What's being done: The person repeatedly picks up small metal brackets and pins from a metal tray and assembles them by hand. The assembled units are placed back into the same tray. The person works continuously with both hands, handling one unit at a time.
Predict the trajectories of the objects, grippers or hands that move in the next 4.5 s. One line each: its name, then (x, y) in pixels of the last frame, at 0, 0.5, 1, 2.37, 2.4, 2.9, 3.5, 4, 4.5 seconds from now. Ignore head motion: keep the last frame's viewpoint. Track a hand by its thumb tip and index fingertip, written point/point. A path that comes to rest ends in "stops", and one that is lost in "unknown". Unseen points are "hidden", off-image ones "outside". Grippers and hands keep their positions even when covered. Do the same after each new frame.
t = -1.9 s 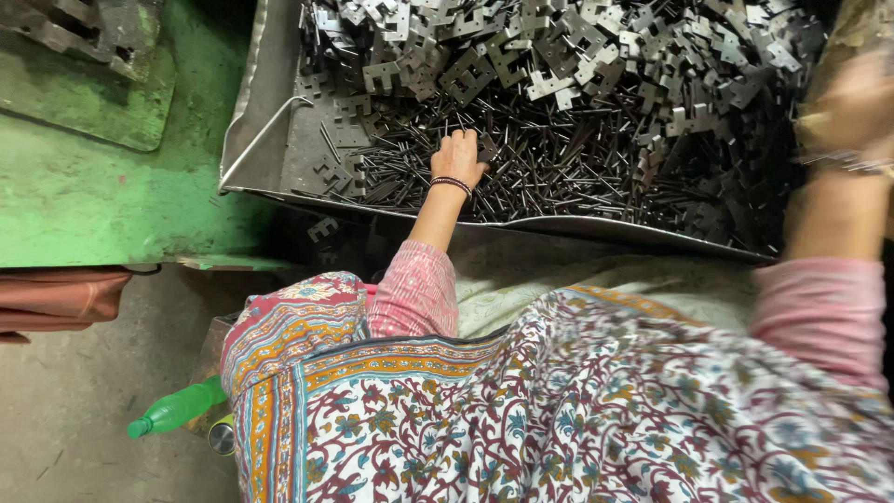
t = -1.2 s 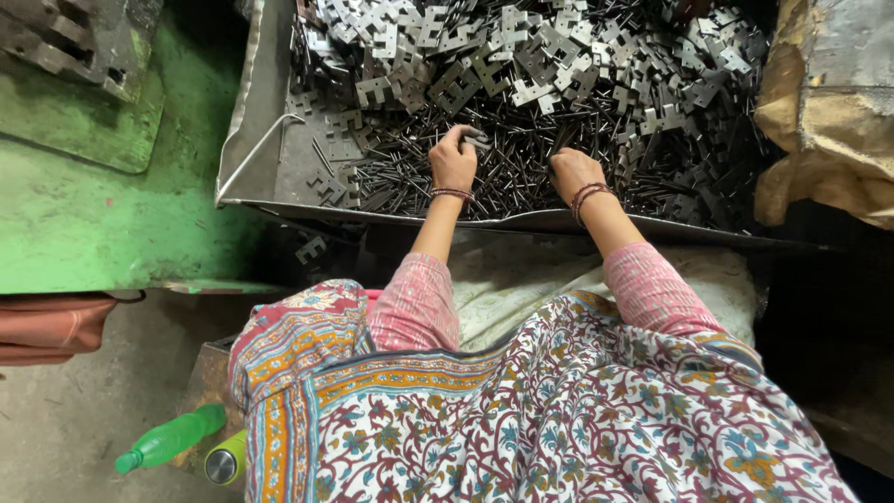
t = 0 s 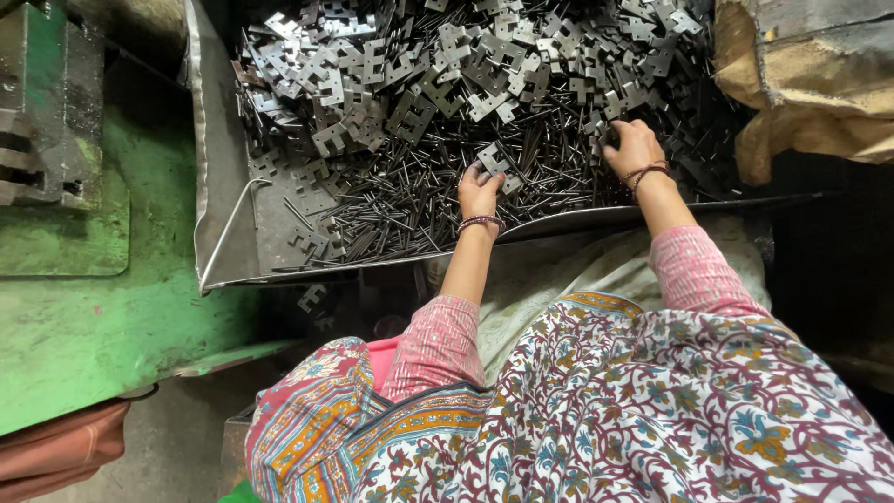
stack of notched metal plates: (499, 168) (502, 167) (504, 166) (519, 149) (526, 140) hidden hidden hidden hidden
stack of notched metal plates: hidden hidden hidden hidden hidden hidden (433, 129) (496, 156) (496, 150)
left hand: (501, 174)/(491, 158) (502, 174)/(493, 158) (504, 173)/(495, 158) (507, 160)/(506, 145) (503, 158)/(503, 143) (433, 114)/(410, 100) (440, 137)/(445, 128) (499, 164)/(485, 146) (501, 166)/(491, 148)
right hand: (608, 143)/(613, 124) (594, 157)/(599, 137) (577, 165)/(578, 149) (529, 163)/(529, 134) (540, 155)/(540, 126) outside (580, 118)/(576, 111) (541, 119)/(535, 110) (521, 155)/(524, 144)

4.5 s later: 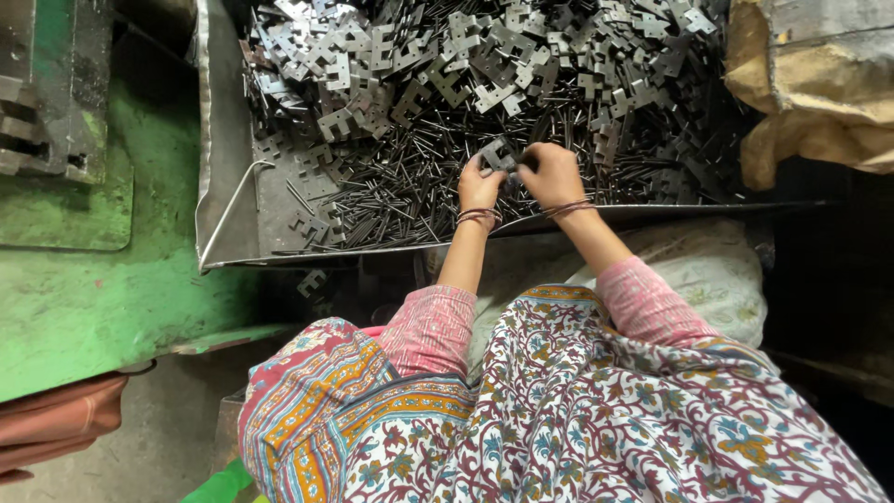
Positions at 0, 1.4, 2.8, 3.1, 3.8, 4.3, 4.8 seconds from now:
stack of notched metal plates: hidden hidden hidden hidden hidden (423, 135) (506, 150)
left hand: (502, 173)/(493, 155) (503, 169)/(508, 153) (402, 118)/(387, 96) (396, 118)/(390, 107) (405, 131)/(386, 112) (416, 138)/(414, 134) (503, 154)/(479, 141)
right hand: (524, 163)/(527, 153) (553, 144)/(552, 146) outside outside (492, 162)/(484, 152) (515, 170)/(516, 160) (530, 155)/(535, 152)

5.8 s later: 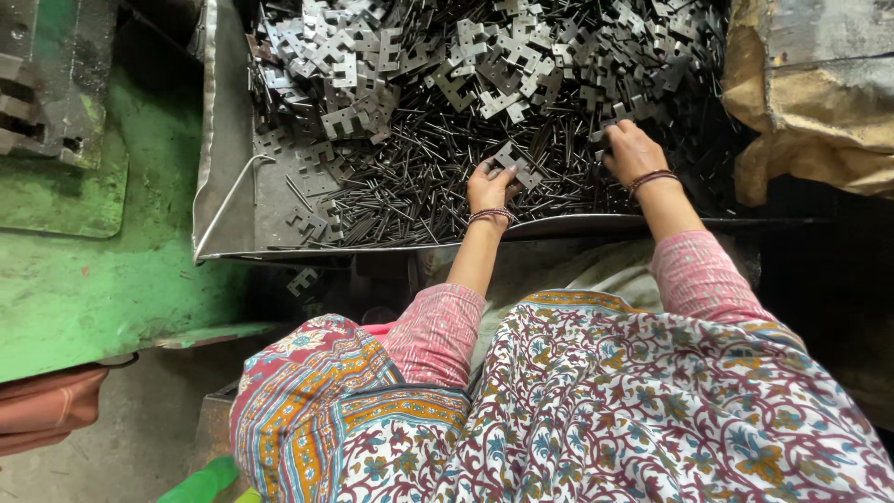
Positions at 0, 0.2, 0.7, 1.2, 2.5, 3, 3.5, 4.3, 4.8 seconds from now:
stack of notched metal plates: hidden hidden hidden hidden hidden (478, 152) (476, 156) (489, 157) (495, 158)
left hand: (512, 167)/(505, 156) (510, 165)/(507, 156) (506, 164)/(508, 154) (511, 162)/(515, 156) (450, 110)/(447, 104) (484, 153)/(481, 143) (482, 160)/(477, 145) (487, 160)/(482, 147) (493, 162)/(491, 147)
right hand: (604, 156)/(608, 136) (622, 155)/(633, 142) (541, 159)/(544, 155) (526, 178)/(523, 150) (544, 132)/(535, 124) (517, 131)/(518, 128) (505, 139)/(508, 117) (511, 165)/(508, 150) (607, 125)/(612, 118)

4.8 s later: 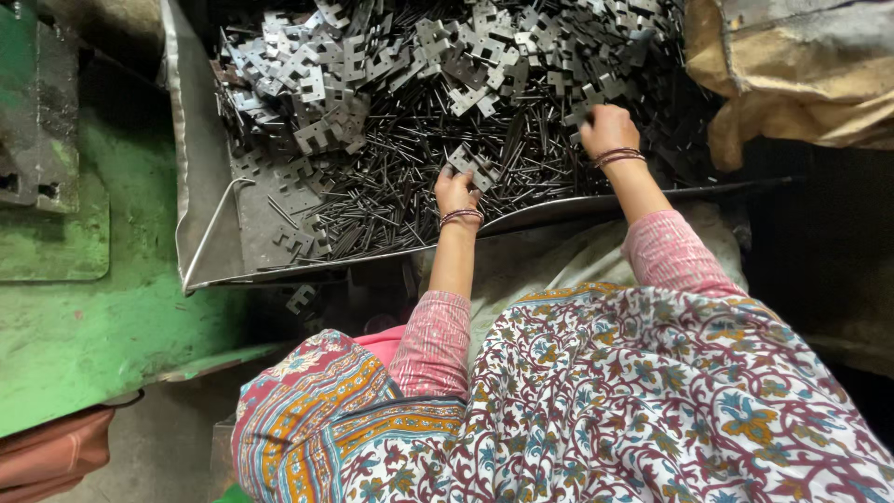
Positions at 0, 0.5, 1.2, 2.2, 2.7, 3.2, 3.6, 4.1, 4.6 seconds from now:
stack of notched metal plates: (471, 168) (475, 165) (494, 165) (487, 167) (480, 155) (481, 152) (482, 155) (488, 153) (481, 158)
left hand: (469, 171)/(465, 157) (472, 166)/(470, 153) (467, 156)/(477, 156) (465, 157)/(479, 154) stops
right hand: (579, 123)/(583, 116) (580, 109)/(593, 100) (497, 145)/(474, 135) (494, 132)/(487, 114) (501, 175)/(490, 167) (484, 168)/(488, 131) (477, 173)/(489, 136) (489, 160)/(495, 125) (483, 172)/(486, 141)

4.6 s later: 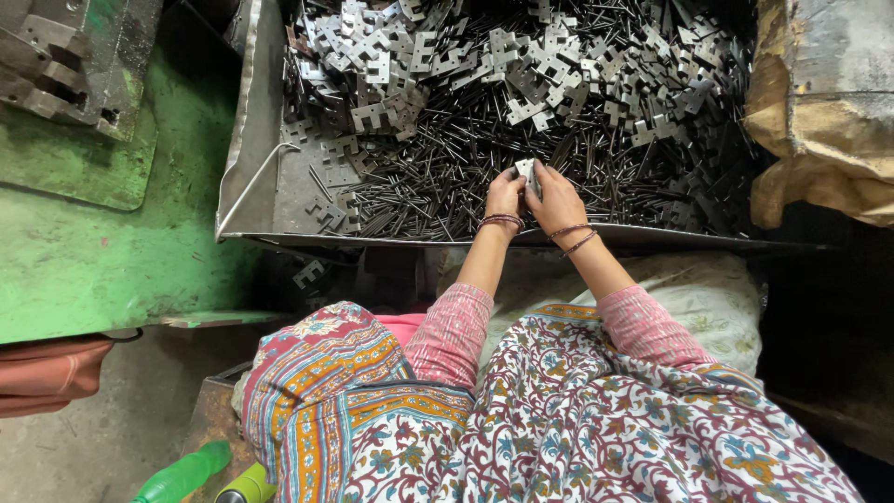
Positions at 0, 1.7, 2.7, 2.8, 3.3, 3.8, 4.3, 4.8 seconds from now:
stack of notched metal plates: hidden hidden hidden hidden hidden (532, 157) (523, 181) (523, 192)
left hand: (524, 176)/(529, 169) (367, 179)/(356, 167) (529, 178)/(529, 179) (535, 180)/(529, 177) (520, 140)/(509, 135) (537, 162)/(554, 120) (535, 196)/(529, 175) (539, 202)/(529, 188)
right hand: (530, 188)/(539, 160) (712, 136)/(700, 112) (593, 197)/(593, 180) (594, 197)/(594, 182) (591, 194)/(591, 180) (593, 196)/(591, 186) (589, 200)/(586, 188) (662, 146)/(643, 126)

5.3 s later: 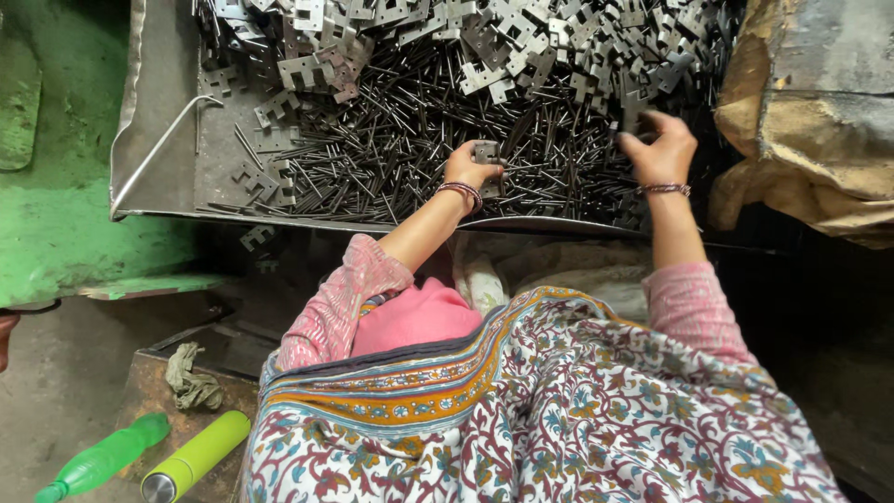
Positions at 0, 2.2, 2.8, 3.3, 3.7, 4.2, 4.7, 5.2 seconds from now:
left hand: (500, 169)/(496, 146) (257, 182)/(230, 168) (278, 170)/(247, 159) (411, 117)/(429, 94) (458, 178)/(463, 172) (467, 177)/(467, 173) (471, 183)/(471, 176) (487, 159)/(481, 137)
right hand: (624, 135)/(643, 113) (599, 145)/(596, 125) (524, 197)/(524, 181) (528, 194)/(528, 180) (525, 194)/(527, 181) (522, 191)/(522, 181) (529, 187)/(529, 176) (542, 194)/(542, 183)

